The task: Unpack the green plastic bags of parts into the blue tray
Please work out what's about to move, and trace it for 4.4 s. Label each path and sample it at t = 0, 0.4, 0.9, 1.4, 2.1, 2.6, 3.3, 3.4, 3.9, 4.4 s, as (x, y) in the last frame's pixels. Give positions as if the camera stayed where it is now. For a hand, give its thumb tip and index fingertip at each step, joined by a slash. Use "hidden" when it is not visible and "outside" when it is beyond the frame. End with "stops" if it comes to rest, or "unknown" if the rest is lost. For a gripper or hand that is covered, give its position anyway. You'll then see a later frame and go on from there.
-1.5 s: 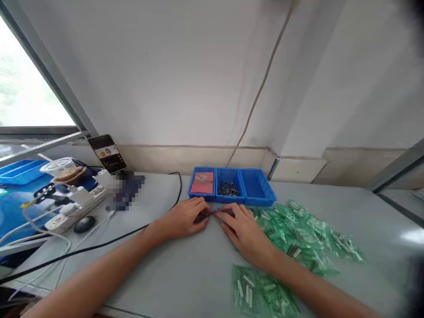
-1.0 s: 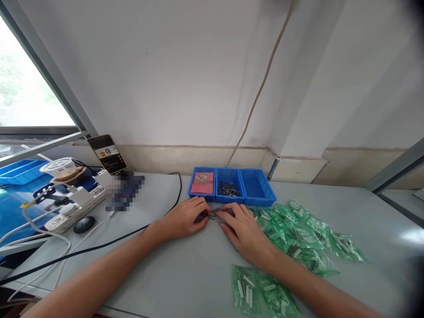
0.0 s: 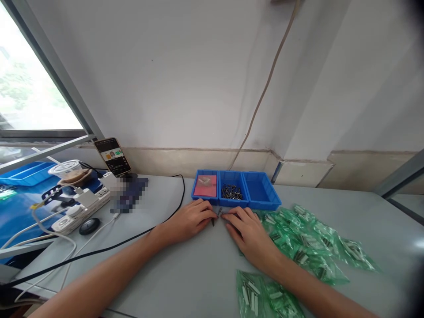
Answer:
bunch of small metal pins: (213, 220) (212, 220) (213, 217) (212, 216) (215, 219) (214, 215) (212, 215) (210, 215) (215, 213) (217, 211)
right hand: (229, 224)/(222, 218) (232, 220)/(227, 224) (234, 220)/(226, 218) (235, 225)/(220, 221) (233, 222)/(227, 223) (233, 222)/(225, 221) (231, 223)/(226, 224) (232, 223)/(224, 224) (232, 223)/(224, 218) (231, 221)/(229, 225)

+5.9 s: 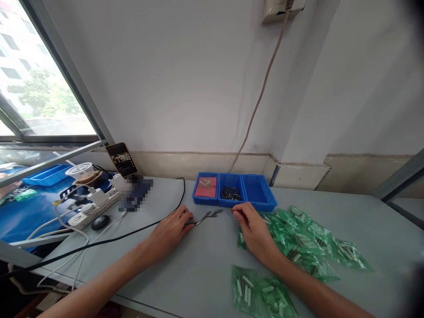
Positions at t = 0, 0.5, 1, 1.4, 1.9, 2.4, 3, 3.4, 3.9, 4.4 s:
bunch of small metal pins: (201, 220) (203, 217) (206, 215) (206, 215) (204, 216) (209, 214) (210, 213) (211, 212) (209, 215) (206, 214)
left hand: (191, 224)/(192, 222) (198, 211)/(197, 216) (196, 224)/(203, 227) (203, 229)/(204, 230) (205, 221)/(205, 217) (207, 210)/(207, 210) (206, 216)/(211, 216) (214, 263)/(216, 224) (201, 225)/(210, 224) (206, 234)/(211, 230)

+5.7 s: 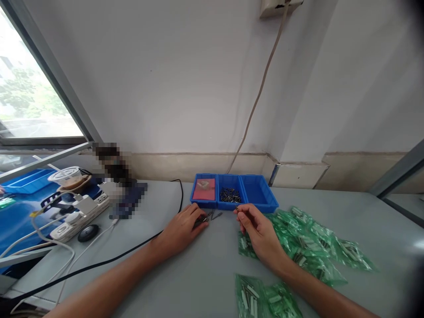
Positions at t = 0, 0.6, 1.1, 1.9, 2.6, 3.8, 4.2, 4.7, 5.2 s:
bunch of small metal pins: (205, 219) (208, 219) (208, 222) (212, 226) (210, 230) (207, 223) (210, 229) (208, 229) (208, 224)
small metal pin: (237, 210) (237, 205) (232, 213) (224, 226) (235, 213) (242, 212) stops
left hand: (207, 223)/(206, 219) (207, 223)/(206, 222) (209, 226)/(209, 223) (210, 228)/(218, 224) (210, 228)/(212, 230) (205, 229)/(223, 236) (217, 248)/(218, 247) (211, 231)/(211, 230) (210, 227)/(205, 221)
right hand: (240, 211)/(236, 214) (241, 203)/(237, 209) (230, 225)/(218, 218) (230, 224)/(229, 229) (240, 215)/(242, 222) (246, 206)/(242, 215) (243, 208)/(240, 216) (243, 208)/(236, 209) (242, 208)/(238, 205)

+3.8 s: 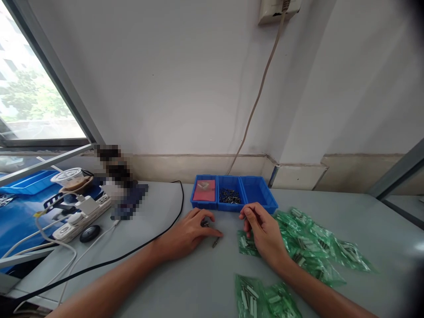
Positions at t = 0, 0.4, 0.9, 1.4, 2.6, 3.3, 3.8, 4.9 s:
small metal pin: (241, 213) (240, 213) (236, 210) (239, 210) (237, 209) (236, 210) (239, 207) (231, 210)
left hand: (204, 230)/(223, 237) (217, 248)/(218, 248) (211, 232)/(211, 231) (210, 228)/(205, 222) (211, 224)/(213, 218) (210, 224)/(214, 219) (210, 224)/(212, 220) (213, 229)/(216, 228)
right hand: (245, 207)/(241, 216) (243, 209)/(239, 217) (243, 209)/(236, 210) (241, 209)/(237, 206) (240, 210)/(237, 210) (238, 213)/(238, 217) (242, 206)/(238, 214) (232, 213)/(229, 207)

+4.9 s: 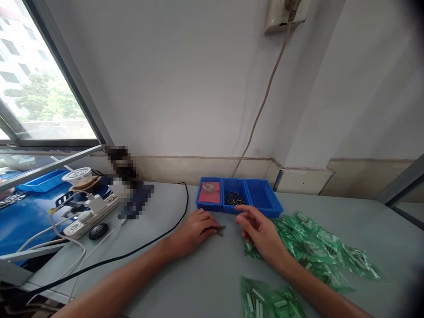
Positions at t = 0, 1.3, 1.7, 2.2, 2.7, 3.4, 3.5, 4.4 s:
bunch of small metal pins: (219, 231) (221, 237) (219, 238) (220, 234) (218, 229) (215, 225) (214, 225) (208, 222)
small metal pin: (237, 212) (240, 221) (242, 223) (244, 213) stops
left hand: (218, 231)/(222, 230) (219, 233)/(215, 234) (217, 232)/(213, 233) (217, 233)/(214, 233) (213, 227)/(211, 228) (210, 222)/(209, 225) (210, 222)/(208, 225) (207, 217)/(209, 219)
right hand: (238, 215)/(235, 210) (242, 218)/(247, 227) (243, 216)/(245, 223) (244, 214)/(242, 216) (244, 215)/(242, 220) (246, 214)/(240, 217) stops

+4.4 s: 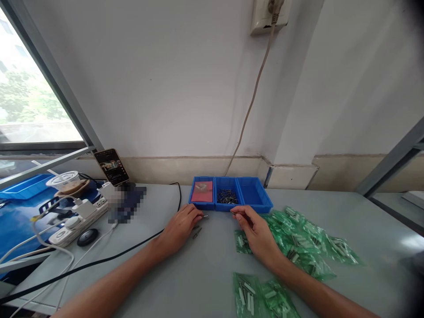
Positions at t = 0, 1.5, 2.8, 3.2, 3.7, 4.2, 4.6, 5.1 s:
bunch of small metal pins: (201, 221) (203, 219) (204, 219) (203, 216) (203, 219) (203, 217) (207, 221) (207, 229)
small metal pin: (234, 214) (236, 211) (232, 215) (232, 213) (232, 216) (236, 208) (233, 206) (218, 233)
left hand: (200, 216)/(203, 218) (201, 216)/(201, 220) (203, 217)/(202, 220) (201, 213)/(201, 218) (200, 213)/(199, 222) (201, 213)/(197, 222) (205, 218)/(204, 222) (210, 232)/(212, 232)
right hand: (237, 213)/(232, 214) (239, 211)/(233, 215) (231, 215)/(233, 217) (234, 213)/(232, 215) (231, 215)/(236, 218) (235, 207)/(239, 221) (234, 207)/(231, 209) (220, 236)/(217, 238)

